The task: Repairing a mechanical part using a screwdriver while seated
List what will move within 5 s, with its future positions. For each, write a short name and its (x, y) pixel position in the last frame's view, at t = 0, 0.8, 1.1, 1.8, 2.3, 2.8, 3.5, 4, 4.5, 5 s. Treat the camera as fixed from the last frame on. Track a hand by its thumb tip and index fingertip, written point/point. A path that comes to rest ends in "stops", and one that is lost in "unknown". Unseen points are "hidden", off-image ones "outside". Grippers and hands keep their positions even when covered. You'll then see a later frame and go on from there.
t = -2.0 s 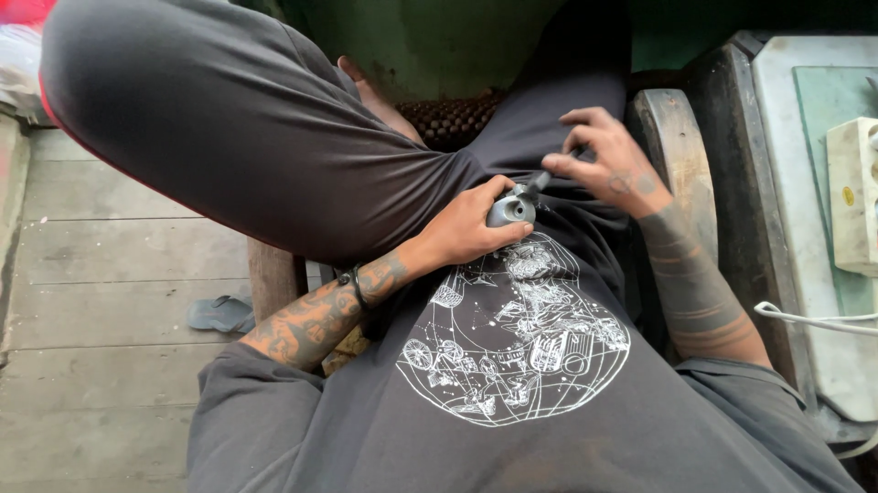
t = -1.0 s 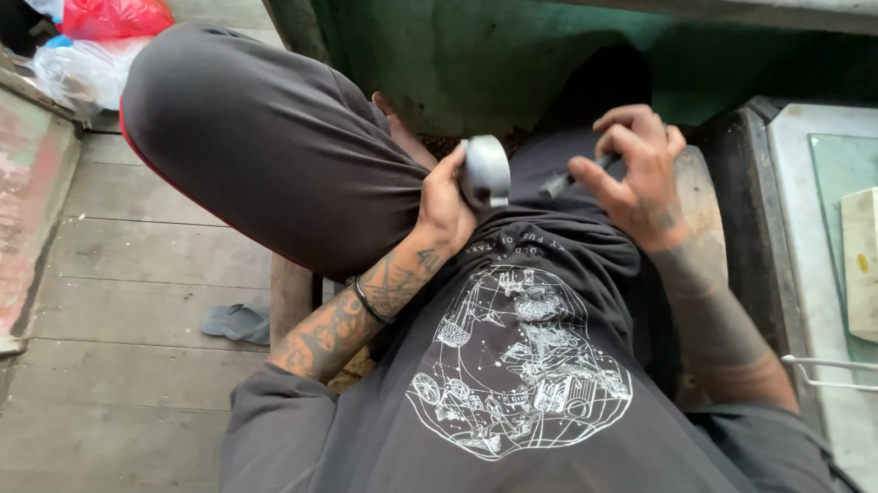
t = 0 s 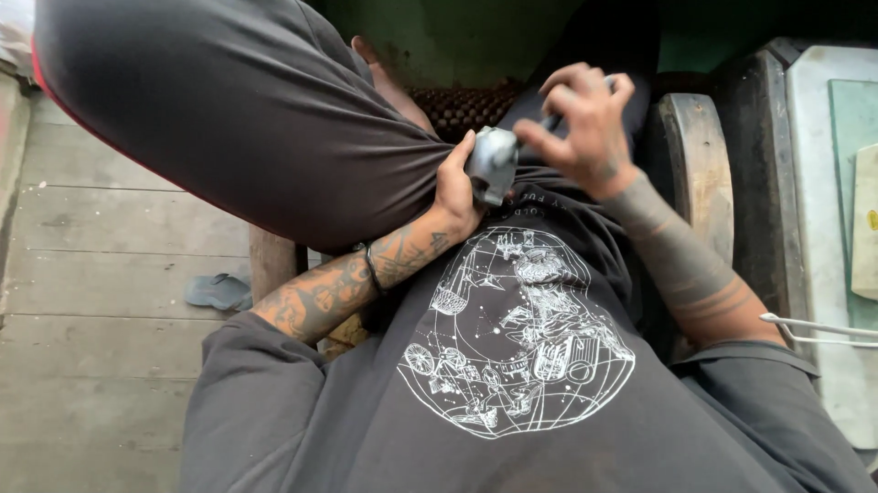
gray metal mechanical part: (492, 163) (500, 169) (492, 163) (489, 159) (488, 161) (491, 161) (501, 163) (505, 164) (501, 161) (510, 168)
slim dark hand tool: (554, 120) (561, 121) (543, 145) (540, 153) (552, 143) (540, 156) (543, 154) (546, 155) (538, 158) (555, 145)
left hand: (473, 128)/(504, 141) (484, 141)/(496, 139) (472, 137)/(493, 143) (464, 136)/(497, 142) (461, 136)/(496, 143) (464, 135)/(506, 151) (476, 135)/(500, 144) (482, 136)/(504, 144) (478, 134)/(508, 147) (495, 143)/(509, 152)
right hand: (515, 129)/(550, 125) (519, 140)/(554, 125) (504, 170)/(543, 146) (490, 182)/(540, 150) (503, 173)/(552, 138) (493, 192)/(532, 152) (499, 190)/(534, 156) (502, 194)/(538, 159) (485, 196)/(522, 158) (520, 170)/(552, 142)

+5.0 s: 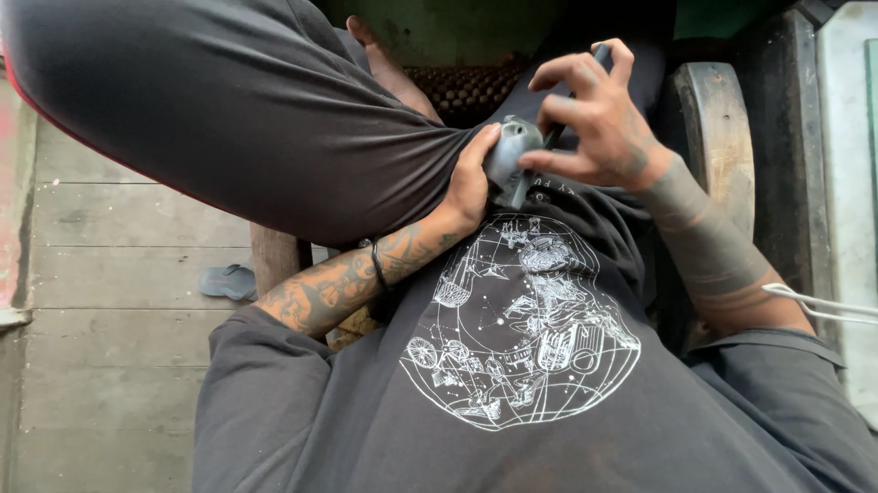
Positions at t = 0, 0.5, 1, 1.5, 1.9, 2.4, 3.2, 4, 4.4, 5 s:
gray metal mechanical part: (512, 153) (520, 170) (522, 176) (526, 181) (535, 185) (539, 189) stops
slim dark hand tool: (557, 129) (589, 83) (582, 88) (594, 93) (596, 90) (575, 109) (573, 117) (572, 119) (572, 117) (582, 105)
left hand: (495, 127)/(510, 137) (498, 139)/(516, 151) (503, 146)/(523, 154) (511, 151)/(528, 161) (531, 162)/(533, 159) (535, 170)/(536, 163) (539, 178)/(537, 166) (540, 181)/(538, 168) (536, 177)/(537, 170) (525, 165)/(533, 167)
right hand: (521, 157)/(554, 125) (553, 94)/(590, 85) (543, 101)/(580, 92) (560, 101)/(586, 97) (564, 91)/(591, 92) (546, 113)/(564, 112) (546, 123)/(571, 119) (546, 130)/(571, 128) (546, 129)/(570, 126) (553, 115)/(577, 105)

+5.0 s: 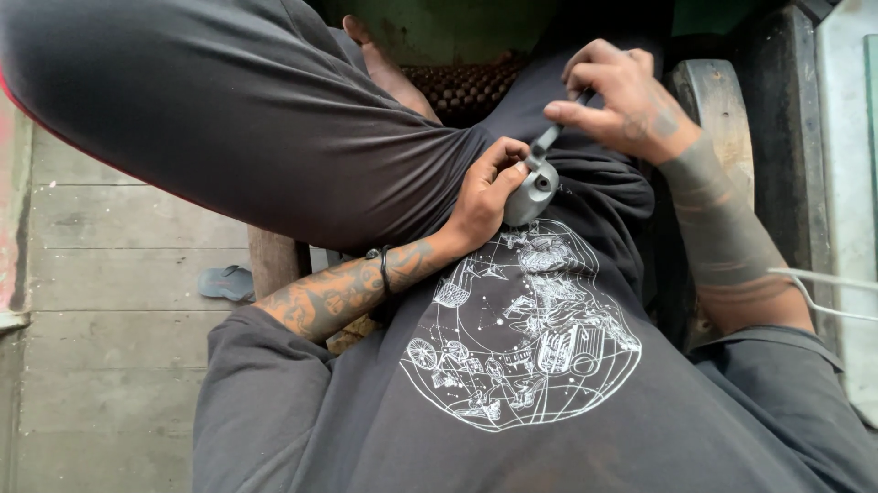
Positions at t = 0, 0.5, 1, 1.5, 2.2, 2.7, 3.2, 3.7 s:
slim dark hand tool: (579, 103) (570, 116) (586, 93) (578, 104) (577, 105) (581, 100) (584, 95) (568, 119)
right hand: (549, 113)/(573, 103) (543, 127)/(567, 120) (557, 104)/(581, 94) (549, 120)/(573, 108) (548, 121)/(572, 111) (548, 112)/(575, 100) (552, 109)/(579, 95) (540, 140)/(564, 123)

